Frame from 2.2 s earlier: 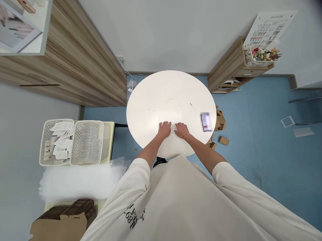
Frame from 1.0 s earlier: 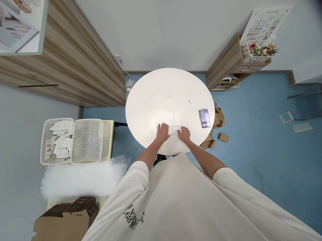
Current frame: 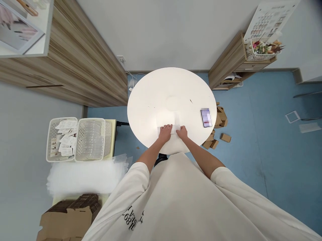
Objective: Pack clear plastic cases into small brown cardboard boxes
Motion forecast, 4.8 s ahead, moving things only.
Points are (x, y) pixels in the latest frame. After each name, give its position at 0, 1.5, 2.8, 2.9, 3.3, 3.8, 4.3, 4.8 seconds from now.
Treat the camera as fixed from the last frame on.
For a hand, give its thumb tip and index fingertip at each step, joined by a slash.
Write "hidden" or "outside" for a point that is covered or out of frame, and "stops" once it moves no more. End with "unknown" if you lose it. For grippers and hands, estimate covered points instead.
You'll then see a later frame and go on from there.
clear plastic case in white bubble wrap: (173, 129) (168, 127) (171, 127) (169, 127) (168, 128) (167, 125) (168, 124) (156, 121)
left hand: (169, 134)/(172, 125) (167, 133)/(166, 130) (167, 135)/(171, 128) (168, 136)/(171, 129) (168, 134)/(169, 133) (167, 136)/(165, 128) (168, 139)/(170, 130) (156, 135)/(158, 124)
right hand: (178, 131)/(179, 129) (170, 132)/(170, 126) (176, 135)/(171, 131) (175, 135)/(171, 131) (171, 133)/(171, 133) (169, 126)/(170, 123) (173, 131)/(171, 126) (160, 128)/(159, 122)

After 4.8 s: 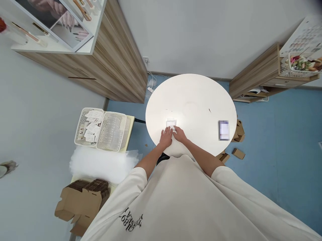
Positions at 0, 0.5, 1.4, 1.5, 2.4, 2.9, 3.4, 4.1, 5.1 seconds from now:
clear plastic case in white bubble wrap: (172, 125) (161, 119) stops
small brown cardboard box: (80, 206) (80, 206) (80, 206) (80, 206) (80, 206) (82, 205) (80, 205) (67, 215) (124, 165)
left hand: (170, 139)/(173, 128) (157, 132)/(162, 122) (164, 152)/(165, 142) (164, 158)/(163, 148) (108, 210)/(103, 204) (98, 216)/(92, 213) (93, 222)/(94, 214) outside/(76, 231) (127, 192)/(124, 181)
right hand: (175, 132)/(174, 126) (164, 129)/(163, 120) (174, 148)/(173, 141) (173, 153)/(171, 146) (120, 196)/(117, 191) (100, 209)/(97, 205) (96, 209)/(96, 205) (83, 216)/(84, 212) (142, 179)/(132, 171)

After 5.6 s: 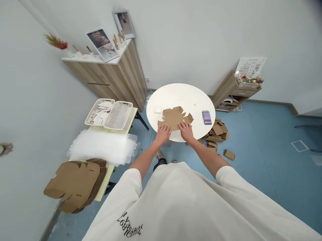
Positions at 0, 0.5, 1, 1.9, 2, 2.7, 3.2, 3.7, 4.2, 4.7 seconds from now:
small brown cardboard box: (174, 118) (177, 113) stops
left hand: (170, 132)/(170, 126) (173, 125)/(173, 122) (170, 126)/(171, 123) (174, 123)/(176, 122) (174, 123)/(176, 121) (175, 123)/(177, 120) (173, 122)/(176, 119) (168, 119)/(168, 116) (174, 121)/(174, 115) (170, 120)/(170, 122)
right hand: (183, 129)/(178, 124) (184, 126)/(181, 122) (181, 127)/(180, 127) (186, 110)/(186, 110) (186, 110)/(186, 110) (183, 117)/(183, 114) (180, 123)/(182, 115) stops

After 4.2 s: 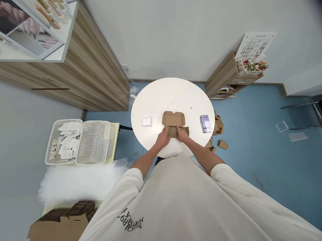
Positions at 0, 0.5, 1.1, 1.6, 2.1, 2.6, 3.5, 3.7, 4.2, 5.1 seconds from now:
left hand: (169, 136)/(168, 129) (164, 136)/(165, 136) (168, 139)/(168, 126) (166, 139)/(167, 126) (166, 139)/(168, 126) (166, 139)/(168, 126) (166, 139)/(168, 126) (166, 139)/(167, 126) (153, 124)/(151, 121) (151, 123)/(148, 123)
right hand: (176, 138)/(177, 125) (177, 137)/(177, 126) (176, 137)/(177, 126) (187, 138)/(188, 129) (185, 134)/(183, 128) (181, 132)/(182, 133) (179, 134)/(181, 130) (177, 138)/(177, 127) stops

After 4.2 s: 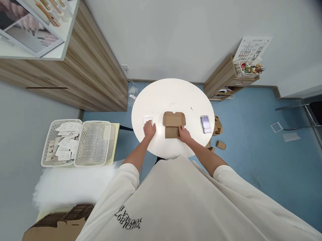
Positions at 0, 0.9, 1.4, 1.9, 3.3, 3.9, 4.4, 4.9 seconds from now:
clear plastic case in white bubble wrap: (148, 120) (153, 122) (175, 131) (176, 132) (175, 133) hidden hidden hidden
small brown cardboard box: (174, 125) (173, 125) (174, 124) (175, 123) (175, 129) (173, 132) (173, 132) (173, 127)
left hand: (155, 124)/(152, 121) (152, 124)/(150, 123) (172, 132)/(173, 131) (173, 130)/(173, 128) (163, 117)/(167, 122) (165, 136)/(166, 131) (165, 142)/(167, 134) (166, 130)/(165, 124)
right hand: (178, 138)/(178, 128) (179, 138)/(178, 128) (179, 138)/(179, 125) (178, 138)/(178, 126) (190, 118)/(183, 121) (180, 136)/(179, 131) (179, 141)/(179, 133) (181, 130)/(181, 124)

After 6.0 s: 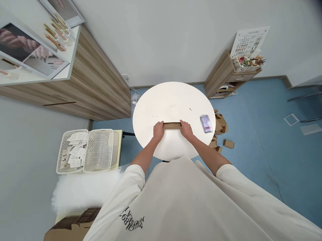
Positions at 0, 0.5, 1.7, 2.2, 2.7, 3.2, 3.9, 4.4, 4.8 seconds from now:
small brown cardboard box: (172, 126) (172, 126) (173, 132) (177, 134) (186, 128) (214, 127) (218, 125) stops
left hand: (163, 127)/(165, 123) (164, 134)/(164, 123) (164, 143)/(167, 136) (170, 145)/(171, 137) (184, 140)/(185, 133) (221, 137)/(222, 130) (232, 133)/(233, 127) (226, 133)/(227, 128) (205, 134)/(206, 128)
right hand: (180, 126)/(179, 121) (179, 135)/(182, 127) (180, 139)/(179, 134) (182, 142)/(182, 139) (196, 138)/(196, 134) (233, 137)/(232, 134) (242, 139)/(239, 135) (235, 137)/(231, 134) (217, 134)/(213, 130)

